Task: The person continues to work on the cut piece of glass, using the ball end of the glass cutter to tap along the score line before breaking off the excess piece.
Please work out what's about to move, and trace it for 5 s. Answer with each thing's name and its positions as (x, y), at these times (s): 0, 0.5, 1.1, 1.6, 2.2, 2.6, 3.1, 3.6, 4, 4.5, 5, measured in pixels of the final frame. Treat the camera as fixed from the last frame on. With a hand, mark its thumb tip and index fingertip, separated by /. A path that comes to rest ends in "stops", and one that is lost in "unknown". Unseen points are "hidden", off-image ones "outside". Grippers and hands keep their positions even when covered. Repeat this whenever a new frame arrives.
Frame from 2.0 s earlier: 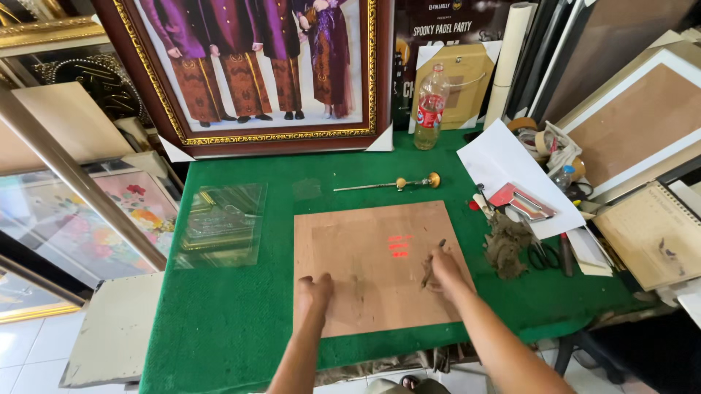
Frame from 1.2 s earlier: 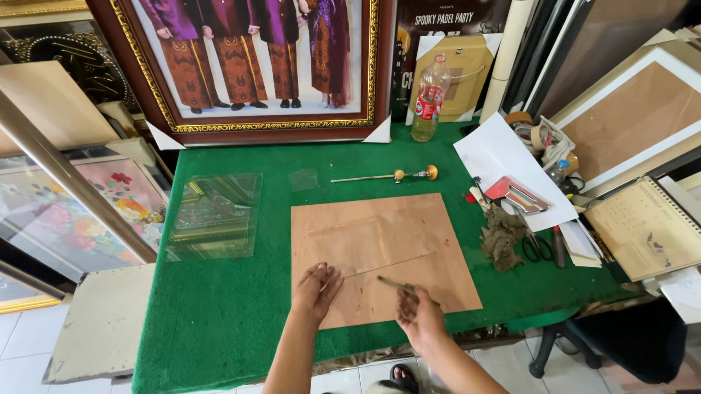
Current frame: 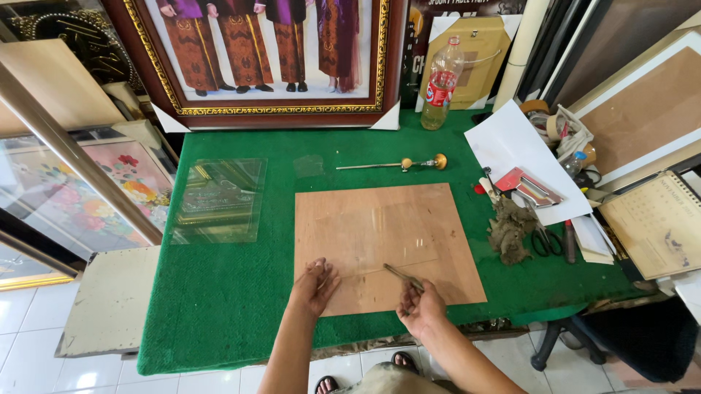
clear scored glass sheet: (376, 238) (375, 237) (376, 237) (375, 236) (372, 238) (364, 242) (359, 240) (362, 241) (367, 246) stops
pen-shaped brass glass cutter: (406, 278) (409, 280) (404, 279) (390, 282) (411, 274) (408, 273) (409, 265) (417, 264) (417, 268) (410, 274) (418, 271)
left hand: (320, 261)/(323, 259) (318, 263)/(321, 259) (318, 262)/(322, 259) (319, 262)/(322, 259) (309, 260)/(317, 257) (323, 265)/(320, 260) (354, 260)/(345, 262) (346, 258)/(341, 254) stops
right hand: (419, 280)/(410, 282) (423, 283)/(415, 287) (417, 284)/(408, 284) (405, 281)/(392, 286) (429, 280)/(414, 280) (418, 278)/(412, 277) (424, 270)/(414, 271) (433, 269)/(421, 270) (434, 268)/(421, 272) (428, 274)/(413, 279) (435, 274)/(425, 277)

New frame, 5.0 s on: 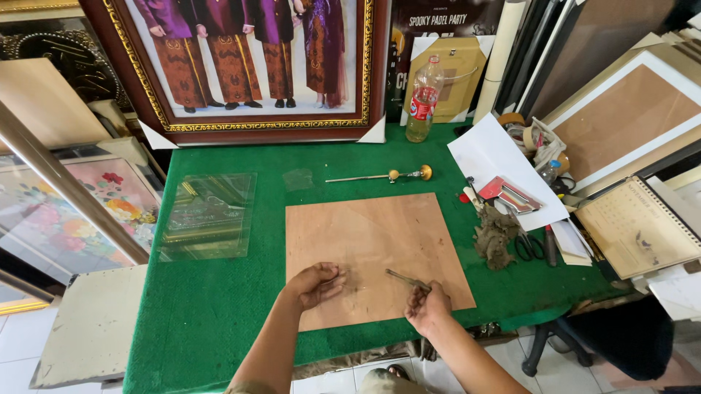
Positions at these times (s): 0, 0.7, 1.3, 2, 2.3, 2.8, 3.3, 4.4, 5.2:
clear scored glass sheet: (364, 260) (359, 260) (355, 255) (360, 258) (359, 258) (359, 261) (365, 254) (359, 248) (357, 246)
pen-shaped brass glass cutter: (411, 281) (402, 282) (409, 279) (413, 276) (417, 277) (403, 269) (404, 272) (402, 271) (408, 273)
left hand: (337, 271)/(336, 267) (336, 261)/(331, 255) (333, 257)/(332, 249) (334, 257)/(335, 247) (333, 258)/(337, 246) (340, 257)/(333, 257) (336, 286)/(309, 299) (318, 278)/(327, 277) (314, 279)/(323, 279)
right hand: (428, 284)/(417, 287) (419, 283)/(406, 287) (427, 279)/(417, 287) (429, 276)/(420, 280) (434, 273)/(423, 283) (404, 265)/(399, 261) (402, 267)/(398, 262) (414, 264)/(400, 268) (417, 265)/(405, 269)

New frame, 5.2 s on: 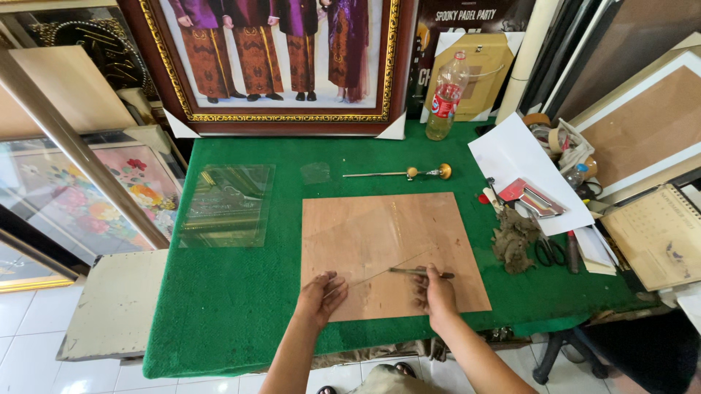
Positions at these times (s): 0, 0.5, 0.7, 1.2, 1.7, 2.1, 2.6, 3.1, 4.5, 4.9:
left hand: (325, 273)/(335, 274) (325, 273)/(334, 274) (325, 273)/(334, 274) (324, 272)/(333, 273) (324, 272)/(334, 274) (323, 272)/(332, 273) (318, 269)/(328, 272) (311, 268)/(322, 271) (325, 250)/(336, 243) (324, 248)/(336, 241)

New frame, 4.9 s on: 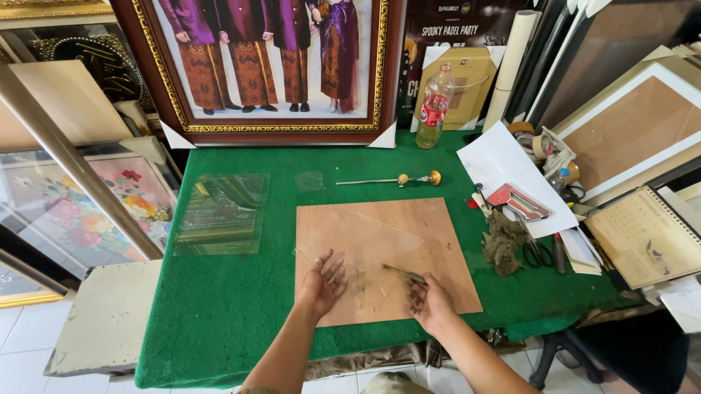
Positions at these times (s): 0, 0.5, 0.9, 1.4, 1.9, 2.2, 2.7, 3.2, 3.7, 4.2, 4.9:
pen-shaped brass glass cutter: (409, 276) (412, 277) (418, 279) (420, 274) (415, 281) (420, 282) (414, 281) (418, 275) (417, 268) (416, 265) (412, 262)
left hand: (319, 257)/(331, 250) (318, 253)/(333, 248) (319, 252)/(336, 249) (327, 244)/(341, 248) (350, 286)/(366, 280) (348, 289)/(353, 281) (335, 285)/(342, 277) (323, 288)/(332, 282) stops

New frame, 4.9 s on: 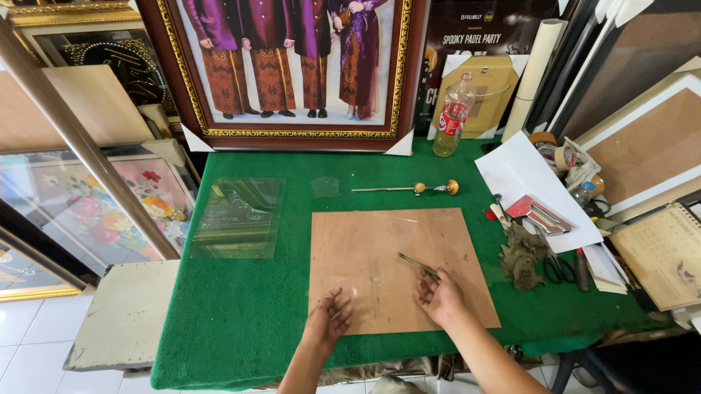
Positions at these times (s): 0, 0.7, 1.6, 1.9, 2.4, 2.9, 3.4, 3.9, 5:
clear scored glass sheet: (381, 265) (387, 254) (380, 255) (382, 261) (385, 262) (386, 258) (383, 251) (380, 252) (374, 263)
pen-shaped brass glass cutter: (423, 268) (418, 288) (422, 285) (422, 279) (430, 267) (423, 286) (428, 281) (462, 276) (416, 282)
left hand: (331, 293)/(340, 289) (369, 287)/(364, 289) (357, 290)/(354, 274) (332, 282)/(337, 272) (335, 268)/(345, 260) (357, 281)/(371, 279) (350, 279)/(363, 276) (346, 280)/(358, 278) (394, 316)/(382, 282)
right hand: (438, 269)/(421, 271) (433, 288)/(424, 293) (435, 282)/(423, 288) (438, 277)/(428, 283) (430, 261)/(419, 261) (427, 284)/(422, 281) (451, 280)/(434, 280) (469, 274)/(450, 268) (418, 281)/(415, 284)

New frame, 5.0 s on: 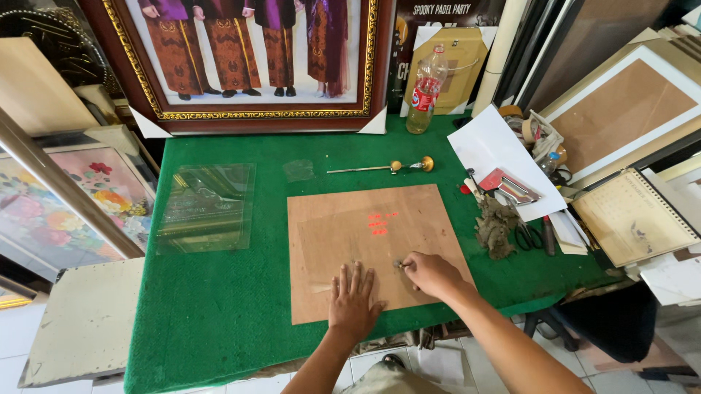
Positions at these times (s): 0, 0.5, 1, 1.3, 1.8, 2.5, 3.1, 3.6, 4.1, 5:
pen-shaped brass glass cutter: (406, 266) (402, 264) (404, 272) (408, 237) (387, 284) (372, 210) (410, 240) (404, 257) (394, 274) (407, 257)
left hand: (385, 301)/(371, 268) (385, 308)/(372, 273) (384, 309)/(372, 275) (383, 309)/(371, 273) (359, 294)/(336, 262) (355, 304)/(326, 280) (339, 267)/(318, 243) (388, 331)/(375, 292) (387, 332)/(373, 295) (384, 330)/(367, 294)
right hand: (409, 265)/(405, 268) (402, 265)/(402, 272) (405, 281)/(407, 284) (410, 250)/(417, 256) (392, 290)/(386, 269) (374, 215)/(370, 204) (411, 251)/(415, 238) (402, 268)/(409, 268) (399, 277)/(399, 283) (421, 263)/(425, 275)

